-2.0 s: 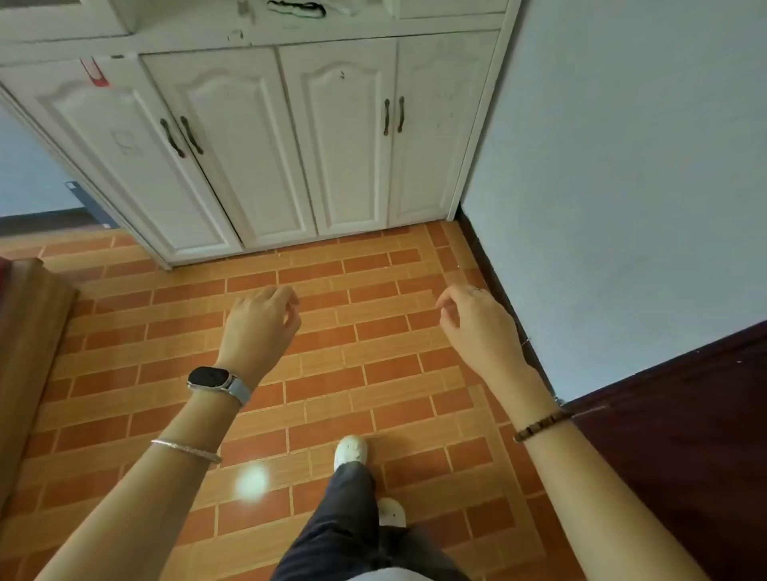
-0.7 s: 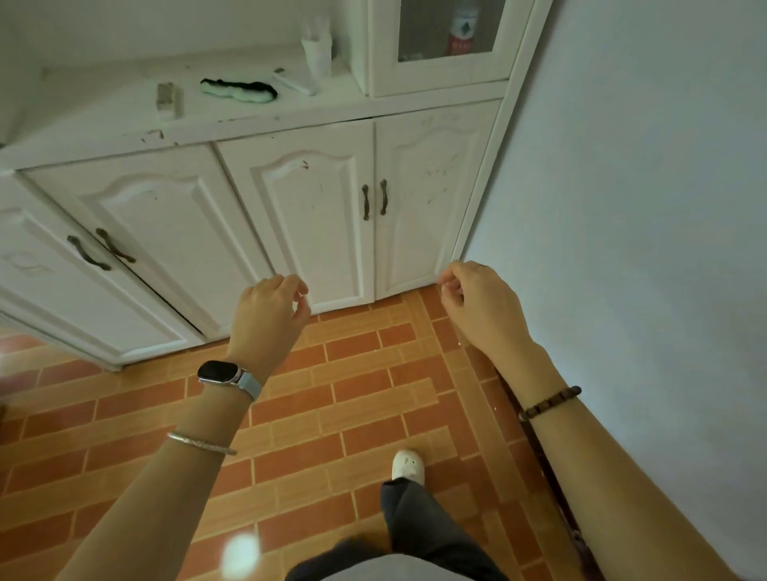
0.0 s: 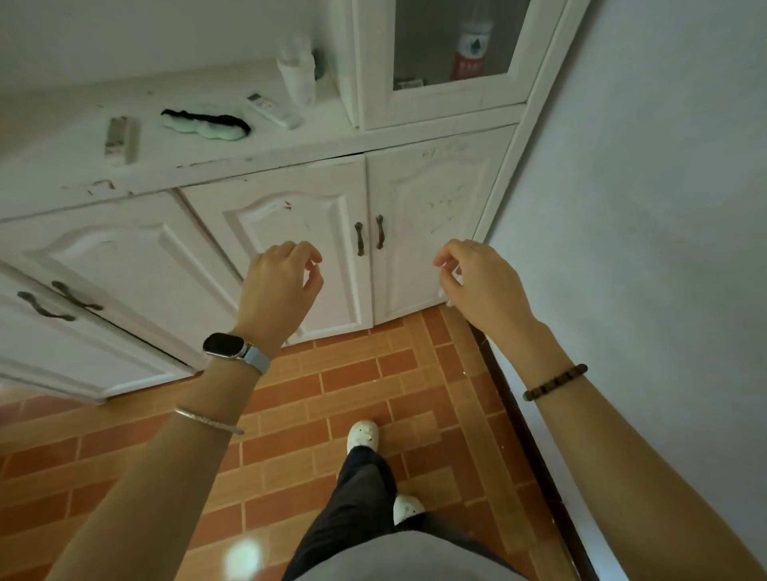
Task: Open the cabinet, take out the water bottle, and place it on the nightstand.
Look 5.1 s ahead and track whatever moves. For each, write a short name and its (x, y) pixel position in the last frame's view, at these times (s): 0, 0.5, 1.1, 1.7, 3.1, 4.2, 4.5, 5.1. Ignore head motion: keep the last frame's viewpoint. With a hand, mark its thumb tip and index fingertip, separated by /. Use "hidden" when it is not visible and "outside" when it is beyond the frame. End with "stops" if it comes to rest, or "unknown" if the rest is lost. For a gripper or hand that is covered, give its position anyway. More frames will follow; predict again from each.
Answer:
white-framed glass cabinet door: (455, 50) (455, 50) (455, 50) (455, 50) outside outside outside outside
left hand: (311, 264)/(315, 261) (322, 178)/(326, 176) outside outside outside outside outside outside
right hand: (446, 265)/(439, 259) (433, 184)/(428, 181) outside outside unknown

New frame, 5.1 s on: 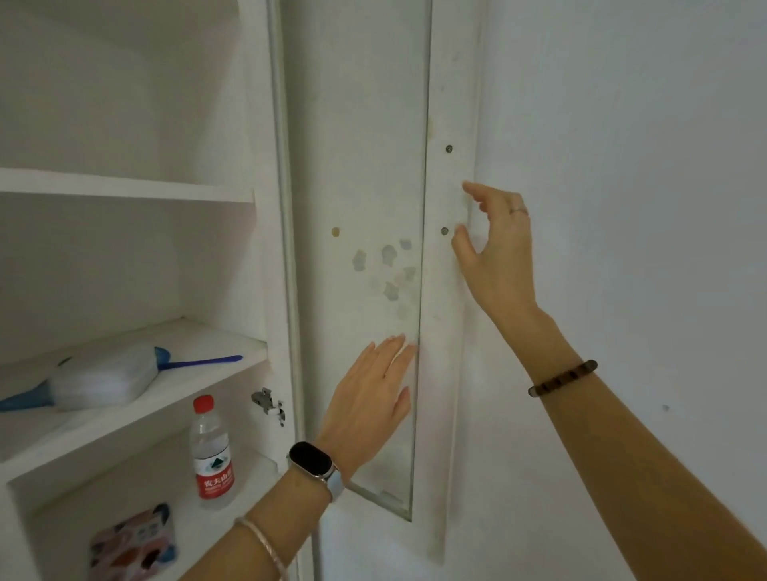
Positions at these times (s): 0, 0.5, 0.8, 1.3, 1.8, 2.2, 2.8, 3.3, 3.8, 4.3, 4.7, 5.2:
white-framed glass cabinet door: (366, 204) (334, 333) (334, 333) (334, 333) (334, 333) (334, 333) (334, 333) (334, 333) (334, 333) hidden hidden hidden
water bottle with red cap: (211, 453) (211, 453) (211, 453) (211, 453) (201, 440) (202, 440) (200, 456) (177, 564) outside hidden hidden hidden
left hand: (406, 385)/(410, 344) (228, 485)/(230, 472) (175, 533)/(177, 533) (183, 528)/(181, 506) (202, 509)/(193, 476) (198, 510)/(197, 475) (192, 532)/(186, 495) outside outside unknown
right hand: (461, 226)/(467, 188) (306, 382)/(301, 373) (278, 440)/(276, 438) (229, 455)/(240, 428) (181, 439)/(206, 415) (180, 441)/(203, 419) (175, 454)/(201, 437) outside/(156, 534) outside unknown

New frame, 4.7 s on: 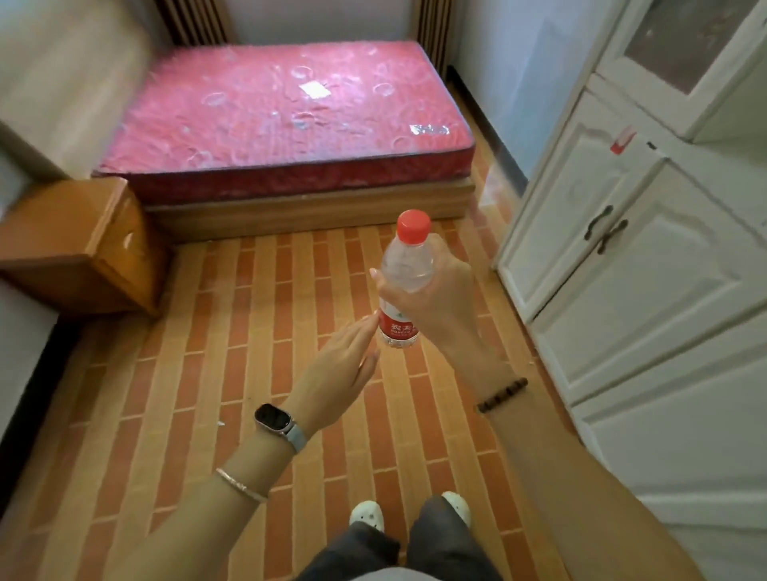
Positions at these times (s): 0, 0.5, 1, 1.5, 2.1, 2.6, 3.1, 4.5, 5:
water bottle with red cap: (404, 281) (211, 231) (144, 170) (62, 127) (37, 73) (13, 37) outside outside outside
left hand: (378, 348)/(379, 308) (228, 305)/(212, 271) (178, 237)/(152, 214) (102, 196)/(87, 179) (73, 137)/(63, 123) (54, 99)/(37, 88) outside (25, 189)/(6, 186) (29, 196)/(16, 195)
right hand: (373, 268)/(405, 246) (175, 231)/(199, 203) (112, 170)/(123, 150) (33, 131)/(46, 113) (15, 77)/(26, 69) outside outside outside outside

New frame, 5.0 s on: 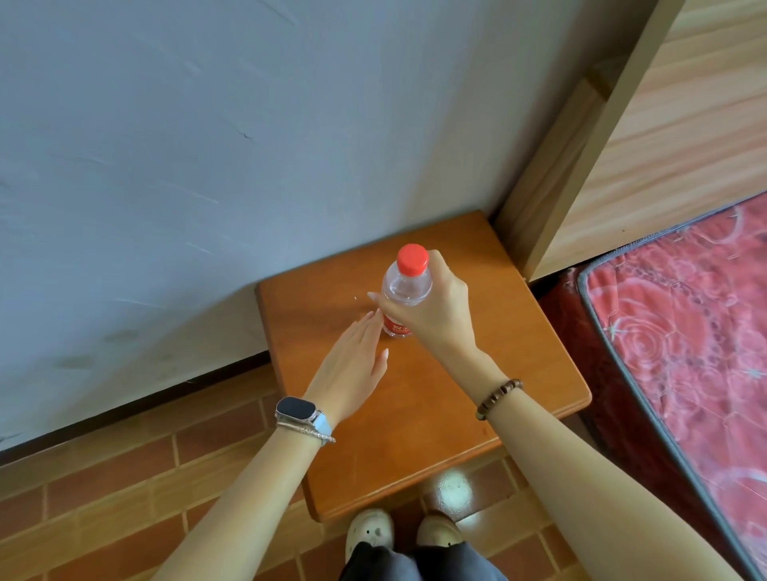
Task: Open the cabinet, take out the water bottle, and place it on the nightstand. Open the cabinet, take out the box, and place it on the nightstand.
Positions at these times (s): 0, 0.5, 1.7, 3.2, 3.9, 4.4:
water bottle with red cap: (405, 292) (405, 288) (406, 225) (489, 341) hidden hidden
left hand: (390, 344)/(385, 308) (388, 347)/(383, 308) (383, 274)/(387, 250) outside unknown
right hand: (369, 294)/(405, 264) (390, 317)/(405, 263) (404, 254)/(426, 200) unknown

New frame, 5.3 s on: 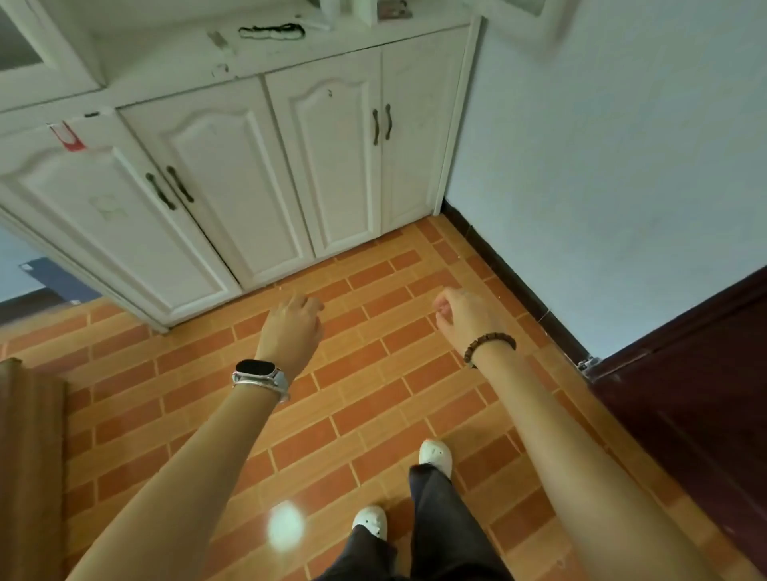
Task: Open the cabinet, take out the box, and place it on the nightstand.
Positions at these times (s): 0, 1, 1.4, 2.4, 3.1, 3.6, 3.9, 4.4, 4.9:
left hand: (314, 317)/(319, 307) (383, 135)/(385, 131) (376, 82)/(379, 79) outside outside outside outside outside outside
right hand: (438, 311)/(435, 304) (462, 137)/(457, 137) (451, 93)/(446, 93) outside outside outside outside outside outside

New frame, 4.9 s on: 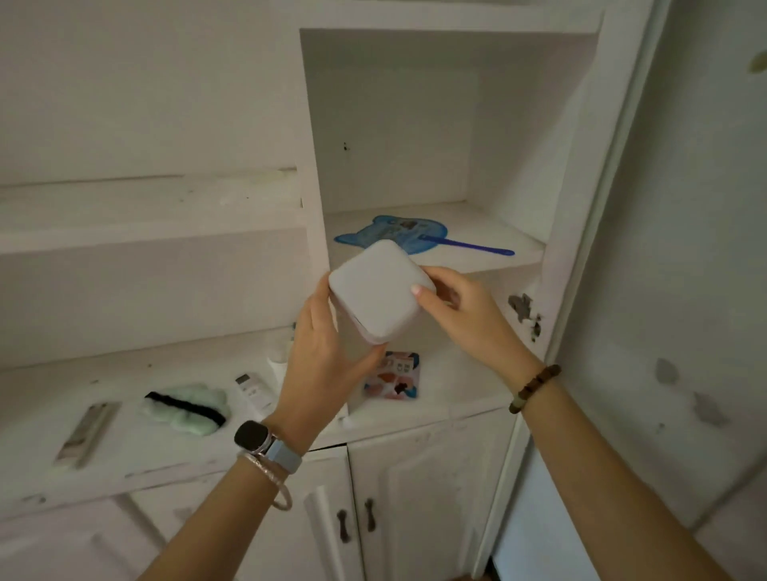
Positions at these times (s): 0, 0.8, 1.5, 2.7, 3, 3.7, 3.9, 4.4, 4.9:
white rounded square box: (380, 290) outside hidden hidden hidden hidden hidden hidden hidden
left hand: (389, 338)/(335, 275) outside unknown
right hand: (413, 288)/(411, 268) outside unknown

